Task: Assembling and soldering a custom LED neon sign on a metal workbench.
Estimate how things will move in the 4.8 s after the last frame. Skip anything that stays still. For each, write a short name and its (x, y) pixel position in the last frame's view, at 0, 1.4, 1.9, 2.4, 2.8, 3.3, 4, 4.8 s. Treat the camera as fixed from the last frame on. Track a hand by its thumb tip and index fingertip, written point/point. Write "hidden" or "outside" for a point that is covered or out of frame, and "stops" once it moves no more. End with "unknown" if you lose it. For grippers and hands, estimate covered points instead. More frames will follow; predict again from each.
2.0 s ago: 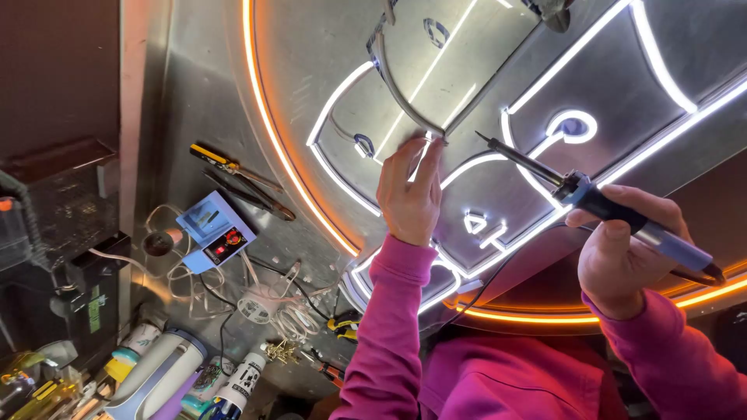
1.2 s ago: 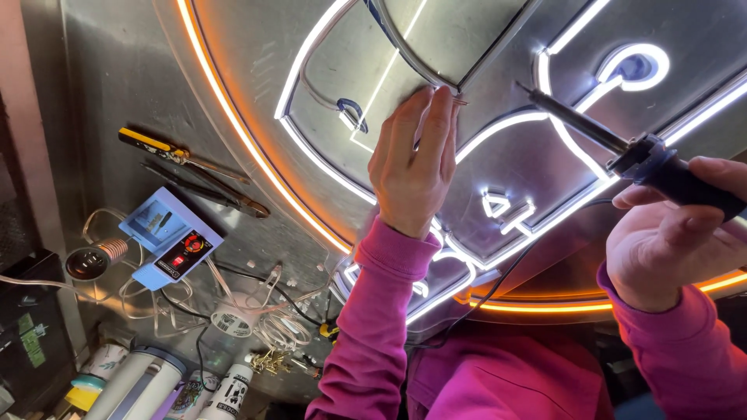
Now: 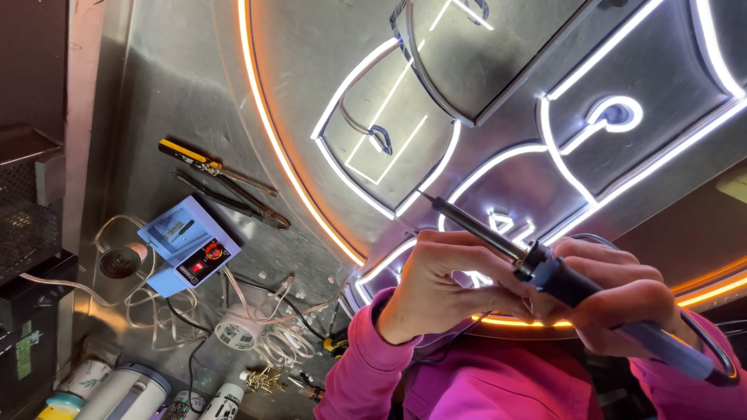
blue and black soldering iron: (542, 267) (642, 180) (643, 201) (647, 185) (642, 189) (643, 185) (631, 182) (632, 184)
short curved unlit LED neon strip: (426, 77) (441, 47) (458, 43) (483, 45) (479, 46) (471, 42) (482, 53) (494, 54)
left hand: (523, 309)/(523, 289) (461, 109)/(471, 99) (472, 94)/(472, 86) (481, 97)/(483, 82) (487, 93)/(485, 82) (479, 94)/(479, 90) (485, 85)/(490, 87) (495, 86)/(478, 73)
right hand: (561, 322)/(577, 336) (700, 260)/(660, 177) (682, 223)/(660, 197) (696, 227)/(649, 188) (686, 218)/(647, 184) (680, 208)/(660, 175) (682, 218)/(653, 169) (661, 207)/(655, 177)

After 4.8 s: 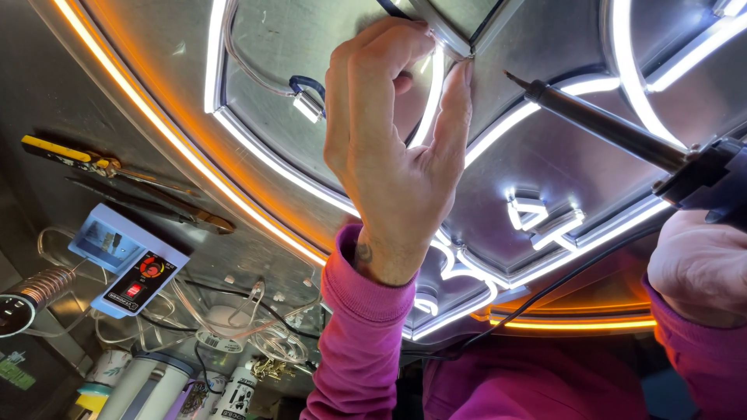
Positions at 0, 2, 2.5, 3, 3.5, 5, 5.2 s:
blue and black soldering iron: (712, 177) hidden hidden (722, 156) (707, 128) (710, 117) (710, 116)
short curved unlit LED neon strip: (430, 14) (437, 16) (442, 15) (454, 10) (462, 8) outside (447, 1)
left hand: (470, 57)/(429, 42) (478, 68)/(465, 60) (486, 66)/(468, 59) (495, 68)/(484, 59) (504, 64)/(486, 53) (495, 56)/(479, 44) (495, 55)/(482, 46)

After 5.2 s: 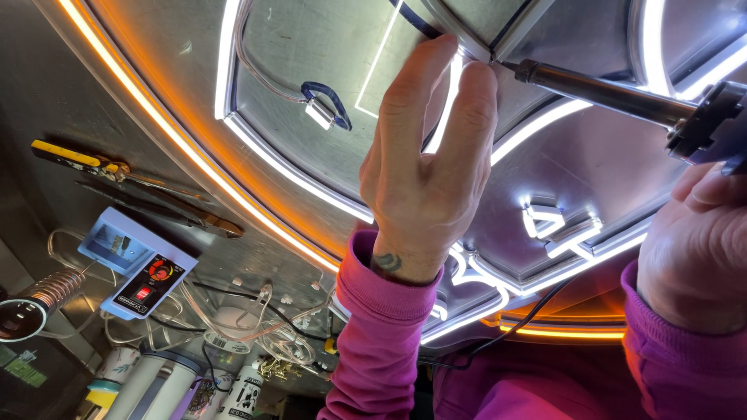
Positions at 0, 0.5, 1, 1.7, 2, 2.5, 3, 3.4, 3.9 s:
blue and black soldering iron: (715, 124) (711, 125) (711, 126) (712, 126) (723, 141) (713, 142) stops
right hand: outside/(704, 191) outside/(697, 193) outside/(699, 210) outside/(698, 211) outside/(715, 232) outside/(706, 228) outside/(700, 221) outside/(700, 227) (743, 198)/(691, 220)

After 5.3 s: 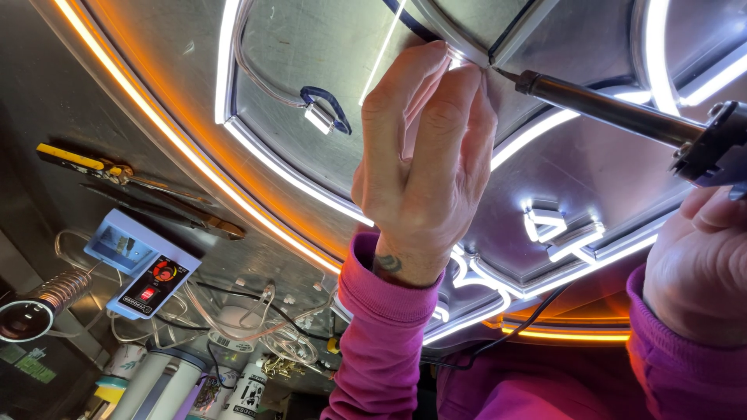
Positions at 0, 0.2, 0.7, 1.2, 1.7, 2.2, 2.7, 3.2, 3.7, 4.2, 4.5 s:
blue and black soldering iron: (719, 144) (716, 142) (716, 144) (706, 142) (700, 146) (701, 148) (697, 149) (746, 171) outside outside outside
short curved unlit LED neon strip: (440, 21) (442, 22) (444, 23) (439, 25) (438, 26) (442, 26) (440, 28) (426, 32) (405, 58) (345, 82) (317, 92)
left hand: (483, 75)/(469, 64) (484, 76)/(471, 66) (486, 76)/(472, 65) (481, 78)/(467, 68) (480, 75)/(466, 71) (484, 78)/(470, 70) (484, 78)/(467, 72) (480, 87)/(463, 80) (470, 127)/(450, 141) (446, 170)/(391, 160) (368, 356)/(324, 339)
right hand: outside/(707, 226) outside/(705, 222) outside/(711, 226) outside/(698, 205) outside/(698, 201) outside/(695, 201) outside/(691, 199) outside/(736, 237) outside outside outside

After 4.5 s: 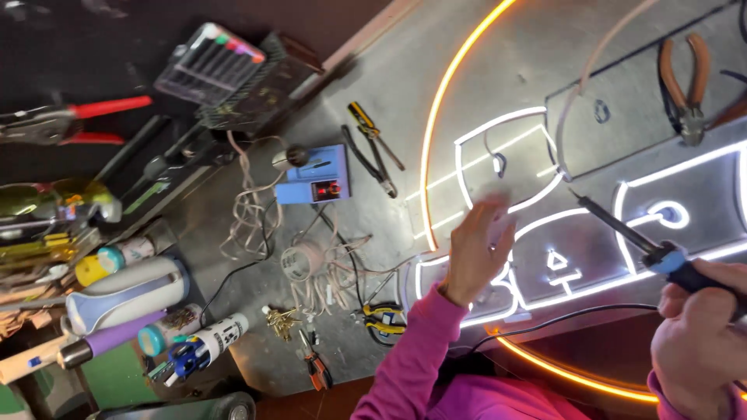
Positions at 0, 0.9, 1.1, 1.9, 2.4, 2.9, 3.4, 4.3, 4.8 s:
blue and black soldering iron: (666, 259) (291, 200) (304, 165) (276, 158) stops
short curved unlit LED neon strip: (560, 132) (560, 132) (560, 132) (560, 132) (560, 132) (546, 143) stops
left hand: (511, 229)/(507, 205) (334, 343)/(329, 331) (330, 350)/(327, 338) (348, 350)/(347, 339) (477, 243)/(483, 236) (541, 181)/(547, 179) (539, 173)/(536, 182) stops
right hand: (709, 291)/(700, 271) (307, 195)/(307, 184) (316, 156)/(324, 151) (291, 185)/(307, 158) (580, 226)/(581, 214) (558, 199)/(563, 190) (554, 195)/(558, 194) stops

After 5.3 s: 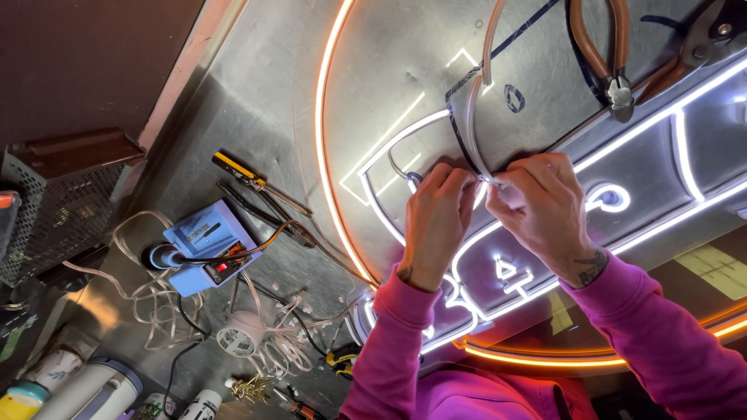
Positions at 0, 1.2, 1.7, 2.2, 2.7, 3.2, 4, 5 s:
short curved unlit LED neon strip: (472, 129) (480, 124) (478, 125) (478, 125) (495, 114) (496, 110) (477, 119) (481, 111)
left hand: (472, 182)/(472, 183) (486, 197)/(488, 174) (482, 196)/(488, 173) (469, 176)/(481, 172) (498, 155)/(492, 168) (518, 163)/(498, 167) (495, 159)/(492, 164) (479, 171)/(490, 162)

